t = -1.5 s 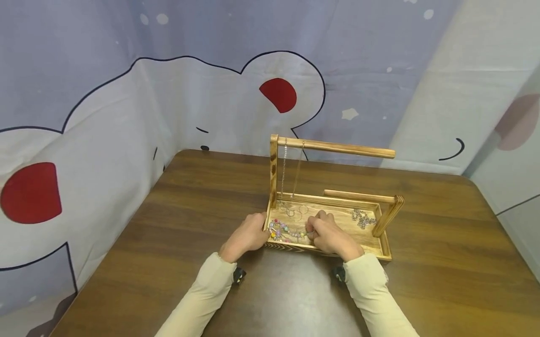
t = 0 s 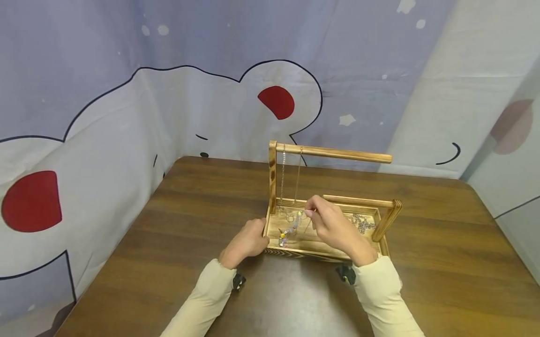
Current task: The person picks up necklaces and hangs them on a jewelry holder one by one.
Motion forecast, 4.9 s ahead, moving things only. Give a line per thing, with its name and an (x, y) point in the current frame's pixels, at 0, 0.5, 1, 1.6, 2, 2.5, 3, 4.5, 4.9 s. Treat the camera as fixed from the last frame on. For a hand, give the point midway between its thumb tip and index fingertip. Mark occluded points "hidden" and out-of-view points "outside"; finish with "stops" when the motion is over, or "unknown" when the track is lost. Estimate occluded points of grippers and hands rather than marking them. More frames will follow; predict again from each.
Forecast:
colorful beaded necklace: (291, 228) (301, 217) (305, 199) (312, 190) (323, 188) (337, 185) (351, 184) (381, 181) (376, 177)
right hand: (304, 211) (307, 189) (311, 169) (321, 160) (333, 156) (350, 153) (365, 153) (400, 149) (392, 146)

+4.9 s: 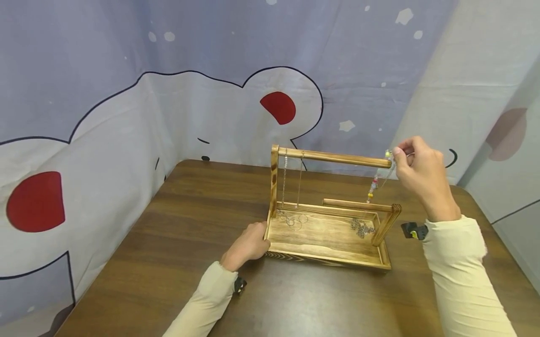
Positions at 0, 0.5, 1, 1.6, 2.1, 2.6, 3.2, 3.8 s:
colorful beaded necklace: (375, 181) (360, 181) (348, 180) (324, 181) (314, 182) (314, 185) (322, 197) (322, 197)
right hand: (392, 151) (375, 151) (359, 150) (334, 149) (320, 149) (318, 152) (342, 175) (351, 225)

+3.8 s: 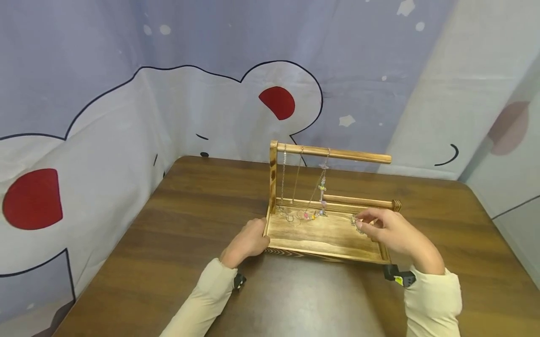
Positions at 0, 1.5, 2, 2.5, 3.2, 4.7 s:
chunky silver chain necklace: (357, 223) (354, 220) (354, 221) (350, 225) (345, 230) (325, 204)
right hand: (350, 221) (353, 235) (354, 233) (348, 232) (341, 221) (330, 162)

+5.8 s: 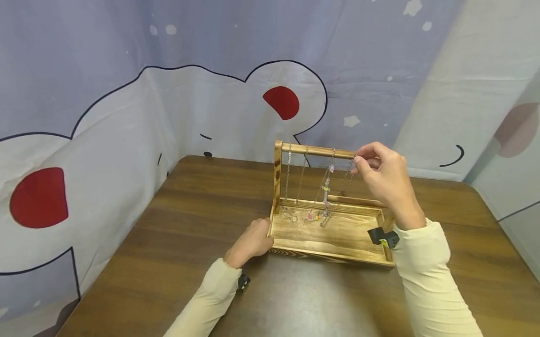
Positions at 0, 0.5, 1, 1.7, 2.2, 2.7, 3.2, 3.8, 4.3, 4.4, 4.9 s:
chunky silver chain necklace: (343, 190) (370, 190) (387, 185) (386, 177) (369, 180) (353, 178) (346, 177) (348, 172) stops
right hand: (351, 158) (378, 158) (397, 156) (394, 149) (378, 148) (360, 150) (352, 156) (351, 170) (314, 201) (305, 211) (293, 228)

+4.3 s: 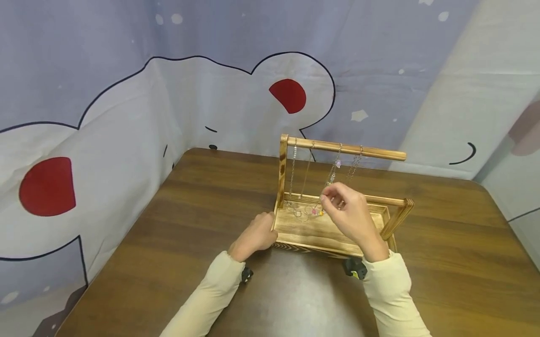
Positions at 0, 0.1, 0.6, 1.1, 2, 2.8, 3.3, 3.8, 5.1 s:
thin gold chain necklace: (295, 212) (295, 212) (295, 212) (295, 212) (297, 216) (301, 219) (308, 212) (316, 200) (341, 184)
right hand: (319, 197) (309, 207) (297, 224) (299, 228) (308, 232) (302, 214) (311, 196) (321, 175) (347, 155)

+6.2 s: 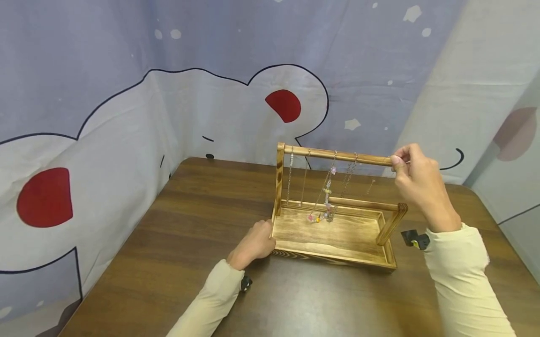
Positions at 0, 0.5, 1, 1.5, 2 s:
thin gold chain necklace: (377, 180) (394, 176) (394, 173) (391, 157) (391, 155)
right hand: (389, 159) (408, 154) (404, 141) (396, 125) (395, 122)

